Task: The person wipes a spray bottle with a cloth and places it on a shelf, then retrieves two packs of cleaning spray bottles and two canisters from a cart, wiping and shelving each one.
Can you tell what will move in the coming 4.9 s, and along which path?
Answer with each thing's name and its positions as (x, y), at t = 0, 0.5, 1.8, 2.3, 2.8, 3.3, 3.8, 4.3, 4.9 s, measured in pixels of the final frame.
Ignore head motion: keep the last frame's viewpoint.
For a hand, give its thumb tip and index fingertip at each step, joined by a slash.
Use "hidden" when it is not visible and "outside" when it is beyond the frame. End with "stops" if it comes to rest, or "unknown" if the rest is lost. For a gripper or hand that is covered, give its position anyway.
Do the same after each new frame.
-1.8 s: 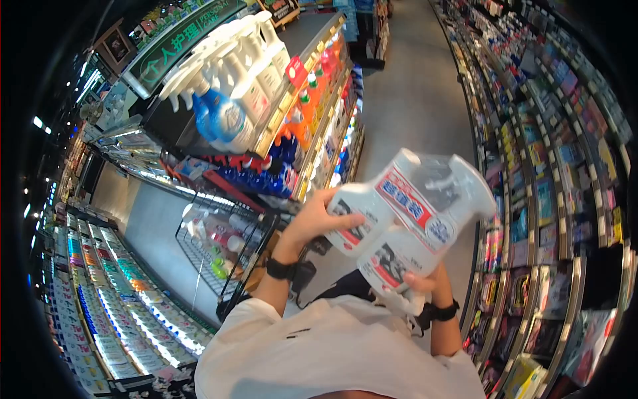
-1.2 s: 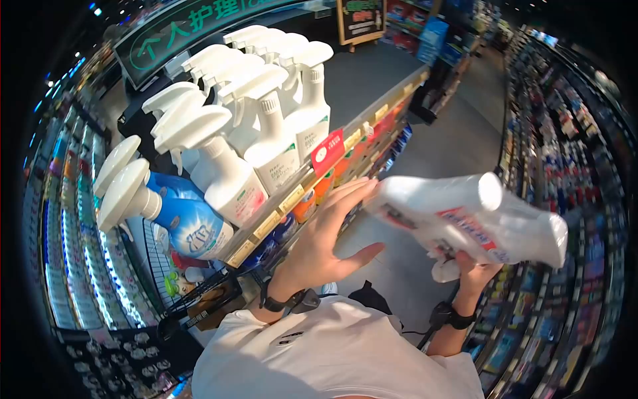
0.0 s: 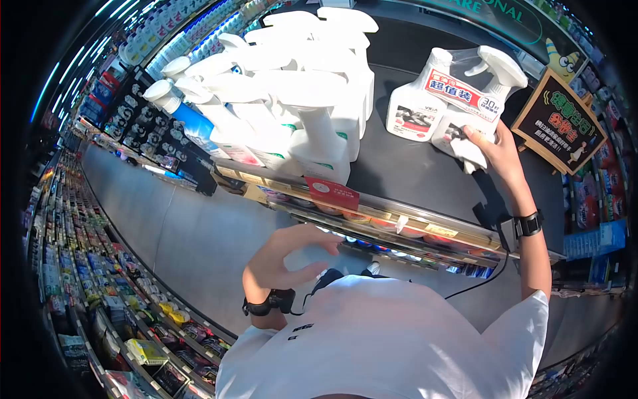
white spray bottle twin pack with red label: hidden hidden hidden hidden hidden (261, 113) (261, 113) (259, 109) (219, 92)
white cloth: (469, 155) (463, 151) (475, 193) (495, 234) (444, 214) (325, 259) (262, 253) (225, 245) (209, 198)
left hand: (323, 266)/(341, 238) (341, 258)/(359, 233) (204, 225)/(213, 215) (183, 211)/(195, 198) (155, 174)/(161, 167) (191, 134)/(193, 137) (254, 110)/(254, 105) (261, 114)/(263, 110) (224, 87)/(222, 82)
right hand: (467, 130)/(469, 114) (461, 127)/(466, 111) (471, 199)/(485, 203) (492, 242)/(491, 232) (428, 200)/(446, 204) (331, 262)/(333, 254) (269, 254)/(269, 252) (229, 247)/(227, 247) (211, 190)/(214, 200)

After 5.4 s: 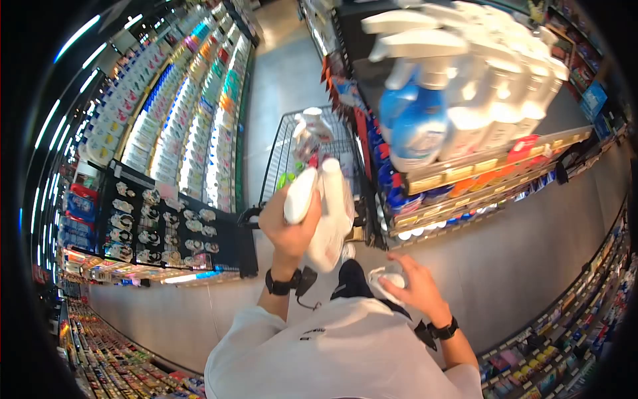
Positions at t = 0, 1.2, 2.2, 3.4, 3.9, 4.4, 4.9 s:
white spray bottle twin pack with red label: (325, 211) (605, 229) (605, 128) (559, 76) (556, 73) stops
white cloth: (387, 282) hidden (602, 106) (566, 111) (560, 104) stops
left hand: (316, 193)/(301, 183) (603, 264)/(617, 243) (580, 129)/(580, 101) (547, 103)/(541, 77) (548, 103)/(542, 76) (553, 109)/(541, 84) (548, 112)/(541, 86)
right hand: (382, 280)/(392, 254) (570, 266)/(581, 258) (604, 135)/(597, 117) (556, 99)/(558, 87) (549, 91)/(553, 81) (550, 93)/(543, 75) (551, 96)/(543, 86)

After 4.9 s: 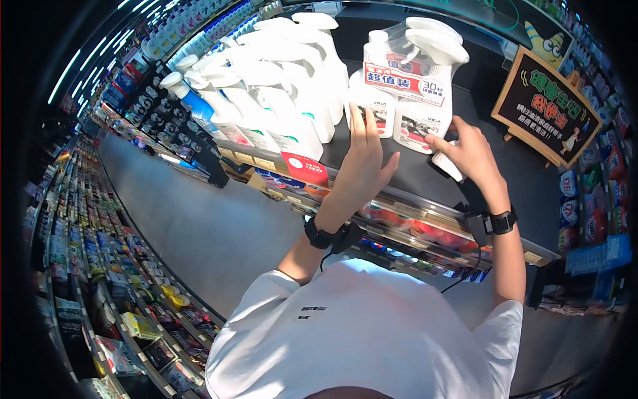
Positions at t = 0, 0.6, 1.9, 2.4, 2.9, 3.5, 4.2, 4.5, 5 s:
white spray bottle twin pack with red label: (405, 94) (410, 79) stops
white spray bottle twin pack with orange label: hidden hidden (271, 107) (271, 107) (272, 104) (256, 89) (192, 117) (165, 153) (211, 248)
white cloth: (448, 164) (452, 214) (202, 190) (208, 157) (210, 146) (205, 149) (194, 184) (187, 238) (207, 285)
left hand: (398, 155)/(368, 108) (371, 220)/(375, 192) (177, 176)/(179, 169) (230, 91)/(230, 96) (272, 102)/(273, 97) (252, 89)/(253, 83) (189, 110)/(189, 100) (161, 142)/(159, 129) (193, 231)/(191, 219)
right hand: (430, 140)/(446, 128) (453, 193)/(448, 187) (202, 190)/(202, 188) (210, 155)/(213, 152) (207, 146)/(215, 145) (202, 149)/(209, 147) (191, 188)/(199, 180) (184, 236)/(193, 236) (202, 267)/(219, 283)

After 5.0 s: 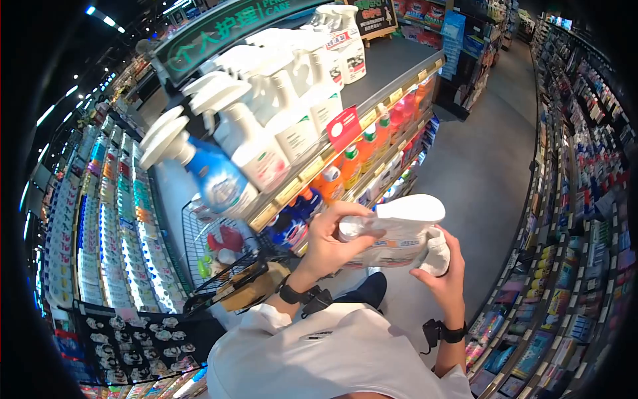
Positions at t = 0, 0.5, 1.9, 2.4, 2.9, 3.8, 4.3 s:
white spray bottle twin pack with orange label: (392, 237) (440, 107) (373, 36) (368, 56) (360, 54) (349, 57) (349, 53)
white cloth: (436, 254) (463, 130) (386, 39) (392, 55) (383, 53) (380, 60) (398, 86)
left hand: (373, 238)/(365, 211) (424, 118)/(415, 88) (368, 33)/(342, 16) (368, 57)/(354, 35) (374, 88)/(358, 82) (381, 104)/(376, 98) (385, 139)/(382, 136)
right hand: (409, 270)/(436, 229) (439, 137)/(454, 111) (375, 50)/(372, 38) (385, 66)/(379, 48) (378, 66)/(372, 49) (373, 68)/(368, 50) (397, 90)/(389, 77)

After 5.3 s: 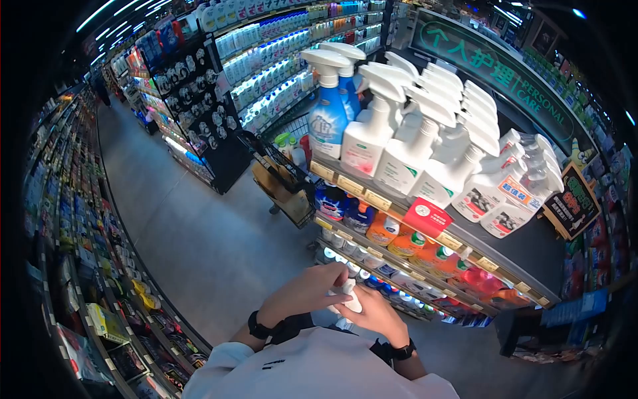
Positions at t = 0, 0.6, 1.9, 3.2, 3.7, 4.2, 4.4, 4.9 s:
white spray bottle twin pack with red label: hidden (245, 106) (330, 104) (300, 75) (218, 103) (234, 247) (299, 300) (455, 311)
white cloth: (348, 296) (215, 221) (296, 151) (276, 159) (236, 227) (258, 300) (292, 346) (428, 374)
left hand: (349, 299)/(340, 286) (206, 219)/(206, 211) (337, 111)/(339, 103) (312, 82)/(311, 80) (244, 93)/(247, 88) (239, 265)/(260, 260) (285, 315)/(314, 312) (438, 306)/(493, 275)
right hand: (339, 308)/(343, 294) (212, 232)/(220, 223) (290, 150)/(299, 153) (269, 158)/(277, 161) (227, 224)/(238, 227) (255, 275)/(279, 297) (298, 319)/(314, 341) (424, 347)/(438, 361)

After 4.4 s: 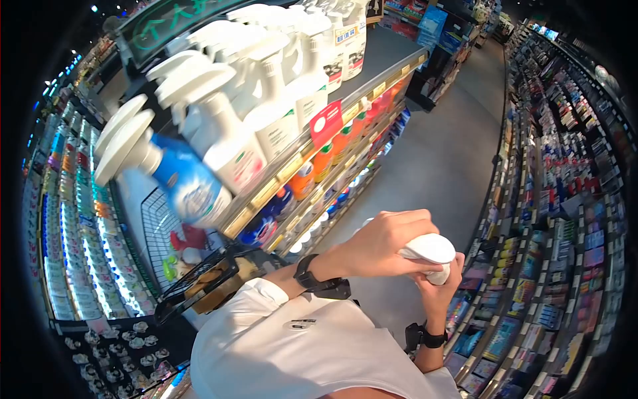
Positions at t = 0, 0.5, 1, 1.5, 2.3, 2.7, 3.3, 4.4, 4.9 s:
white spray bottle twin pack with red label: (424, 255) (438, 124) (414, 43) (382, 25) (378, 25) (373, 25) (381, 15) (390, 17) (388, 16)
white cloth: (439, 275) (470, 162) (435, 71) (395, 41) (387, 50) (386, 50) (391, 46) (401, 54) (409, 24)
left hand: (434, 271)/(435, 241) (431, 135)/(426, 82) (400, 71)/(382, 45) (359, 64)/(347, 42) (355, 74)/(341, 50) (359, 68)/(346, 38) (357, 73)/(343, 43) (362, 74)/(346, 41) (361, 63)/(347, 33)
right hand: (410, 270)/(433, 255) (447, 160)/(456, 154) (437, 65)/(425, 57) (381, 53)/(378, 39) (373, 58)/(372, 43) (372, 56)/(373, 42) (392, 48)/(390, 40) (398, 52)/(397, 55) (421, 21)/(410, 19)

